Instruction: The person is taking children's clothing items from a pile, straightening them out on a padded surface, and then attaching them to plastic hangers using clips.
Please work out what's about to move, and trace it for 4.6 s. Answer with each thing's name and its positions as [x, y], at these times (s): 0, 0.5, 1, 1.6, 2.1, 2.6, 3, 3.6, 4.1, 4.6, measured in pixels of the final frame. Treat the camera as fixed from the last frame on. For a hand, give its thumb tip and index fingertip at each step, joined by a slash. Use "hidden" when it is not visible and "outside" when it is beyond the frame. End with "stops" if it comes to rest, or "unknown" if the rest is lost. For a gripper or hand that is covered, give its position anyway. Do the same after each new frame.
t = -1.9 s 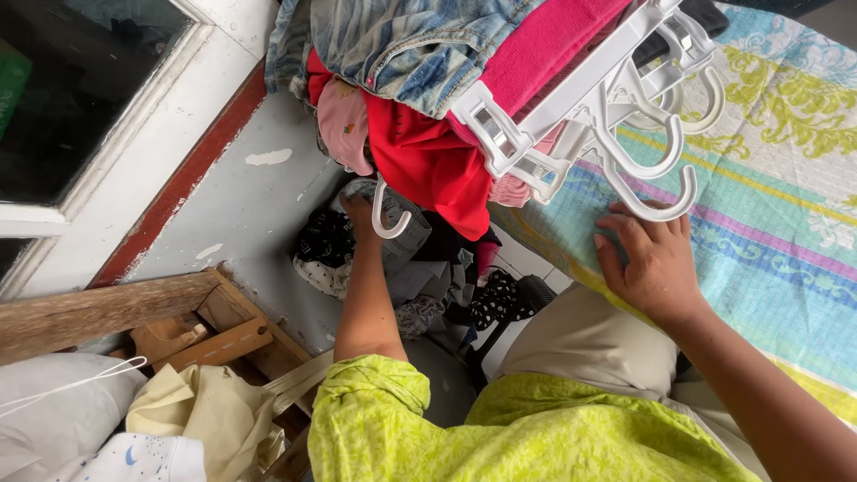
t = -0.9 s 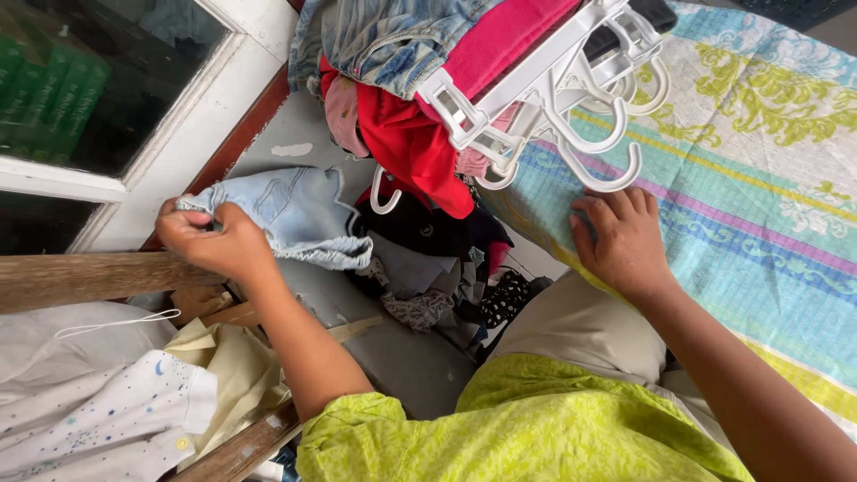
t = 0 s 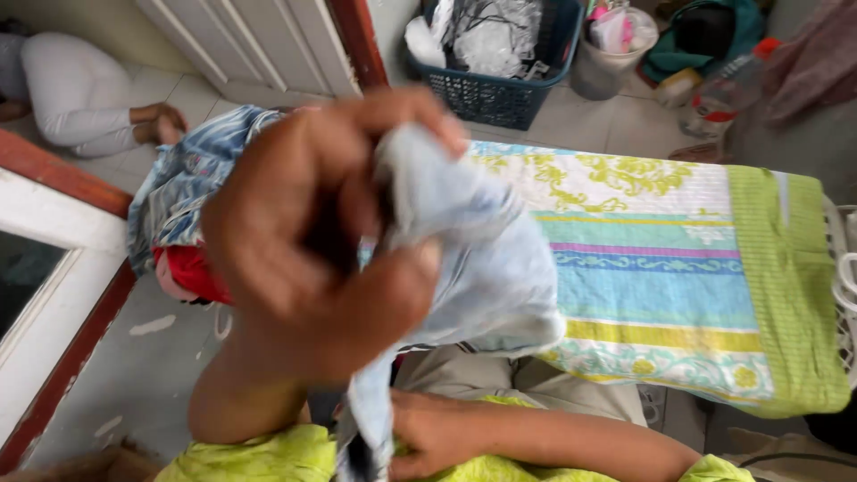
light blue denim skirt with striped sides: [462, 268] [608, 267] [604, 270] [601, 270] [596, 265] [604, 265] [602, 265] [603, 271] [573, 325] [550, 330]
left hand: [416, 248]/[349, 248] [497, 201]/[490, 194] [484, 198]/[481, 192] [481, 203]/[479, 196] [468, 204]/[465, 199] [497, 252]/[470, 245] [520, 292]/[510, 304] [458, 216]/[462, 225] [480, 292]/[455, 267] [442, 316]/[419, 290]
right hand: [374, 479]/[341, 413] [391, 459]/[386, 456] [332, 401]/[341, 390] unknown

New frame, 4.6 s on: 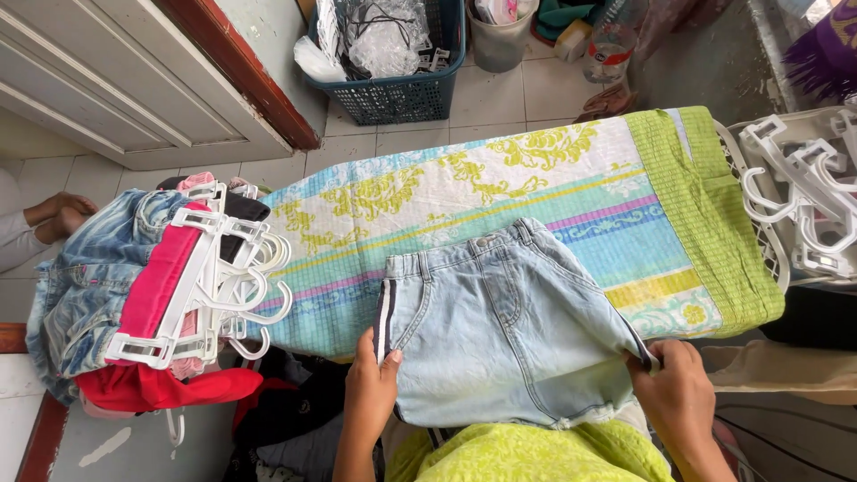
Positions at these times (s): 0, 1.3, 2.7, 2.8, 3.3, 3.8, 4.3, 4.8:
light blue denim skirt with striped sides: [506, 328] [527, 340] [526, 343] [530, 350] [519, 340] [513, 332] stops
left hand: [397, 350]/[369, 328] [404, 302]/[401, 289] [434, 317]/[448, 302] [444, 326]/[446, 313] [441, 292]/[444, 288] [436, 280]/[437, 276] [534, 295]/[523, 273] [537, 309]/[525, 274]
right hand: [631, 358]/[651, 361] [618, 274]/[622, 240] [611, 282]/[604, 272] [623, 287]/[618, 275] [562, 253]/[577, 246] [545, 234]/[571, 249] [542, 231]/[566, 247] [555, 234]/[567, 246]

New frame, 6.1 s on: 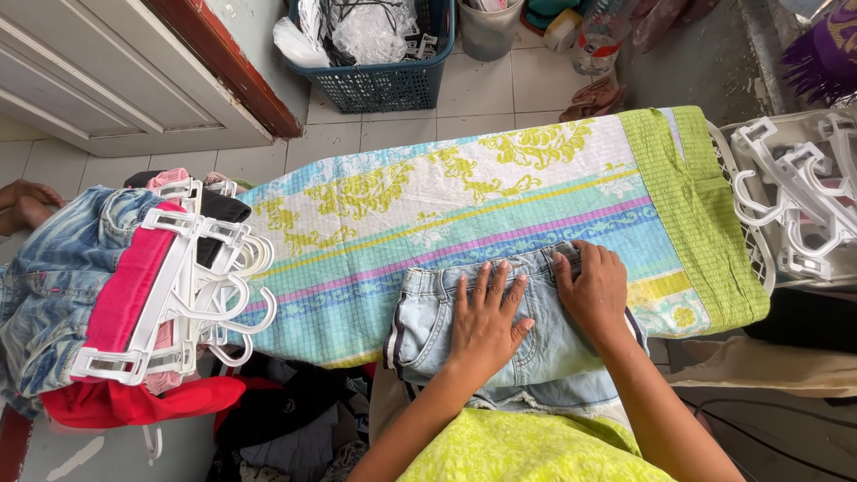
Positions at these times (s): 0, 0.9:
left hand: [534, 320]/[524, 277] [429, 294]/[419, 284]
right hand: [558, 254]/[574, 244] [576, 277]/[582, 267]

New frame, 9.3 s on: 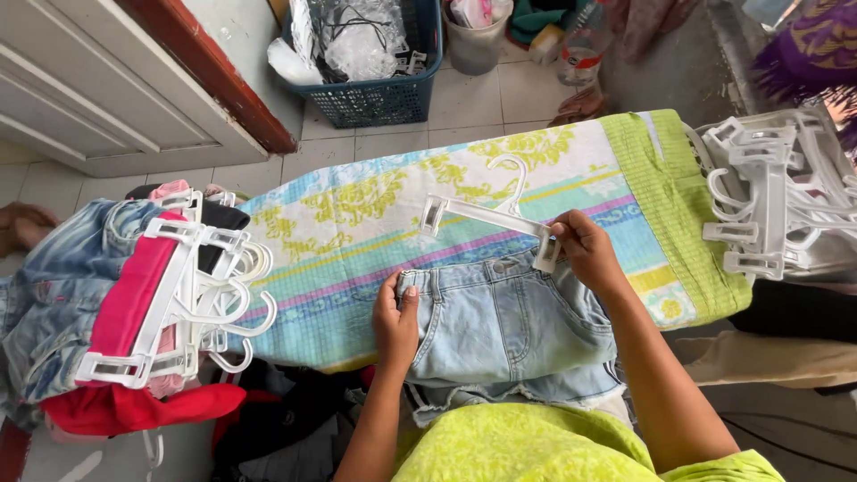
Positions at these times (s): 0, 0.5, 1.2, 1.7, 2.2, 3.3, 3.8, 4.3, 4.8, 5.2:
light blue denim skirt with striped sides: [509, 328] [501, 329] [501, 353] [501, 352] [499, 354] [501, 352] [497, 348] stops
white plastic clip hanger: [491, 214] [463, 220] stops
left hand: [409, 289]/[401, 273] [412, 293]/[402, 281] [419, 328]/[421, 338] [442, 351]/[421, 343] [440, 340]/[441, 328] [421, 310]/[417, 310] [508, 329]/[502, 312] [519, 344]/[513, 308] [414, 318]/[405, 303] [412, 304]/[404, 303]
right hand: [554, 226]/[550, 230] [529, 215]/[532, 205] [582, 313]/[565, 308] [563, 322]/[565, 297] [560, 308]/[557, 297] [535, 295]/[534, 281] [550, 287]/[547, 279] [545, 282]/[546, 272] [552, 281]/[551, 274] [557, 278]/[556, 273]

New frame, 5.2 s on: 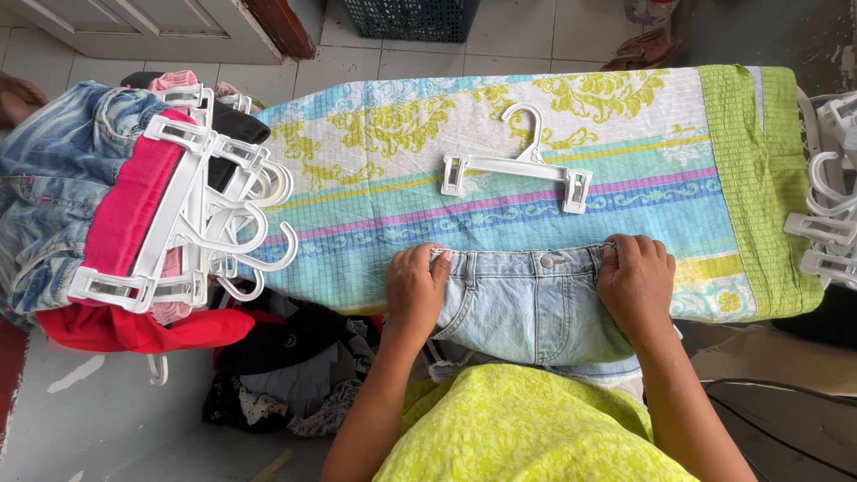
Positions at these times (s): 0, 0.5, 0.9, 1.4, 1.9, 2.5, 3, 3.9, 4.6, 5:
light blue denim skirt with striped sides: [533, 308] [536, 314] [521, 313] [535, 318] [537, 330] [537, 333] [543, 315] [541, 301] [550, 309] [546, 320]
white plastic clip hanger: [518, 167] [514, 172] [539, 177] [553, 216] [546, 259] [532, 265] [519, 225] [495, 215] [507, 221] [510, 224]
left hand: [448, 253]/[437, 250] [438, 274]/[427, 251] [438, 267]/[431, 255] [442, 283]/[438, 263] [444, 292]/[447, 283] [451, 294]/[454, 292] [435, 262]/[421, 241] [563, 208]/[565, 193] [590, 205]/[588, 197] [597, 216]/[589, 204]
right hand: [613, 247]/[610, 241] [482, 189]/[479, 173] [458, 188]/[458, 172] [482, 247]/[478, 238] [488, 280]/[490, 282] [462, 286]/[479, 291] [481, 255]/[474, 224] [593, 234]/[595, 216] [597, 270]/[605, 255] [600, 276]/[603, 268]

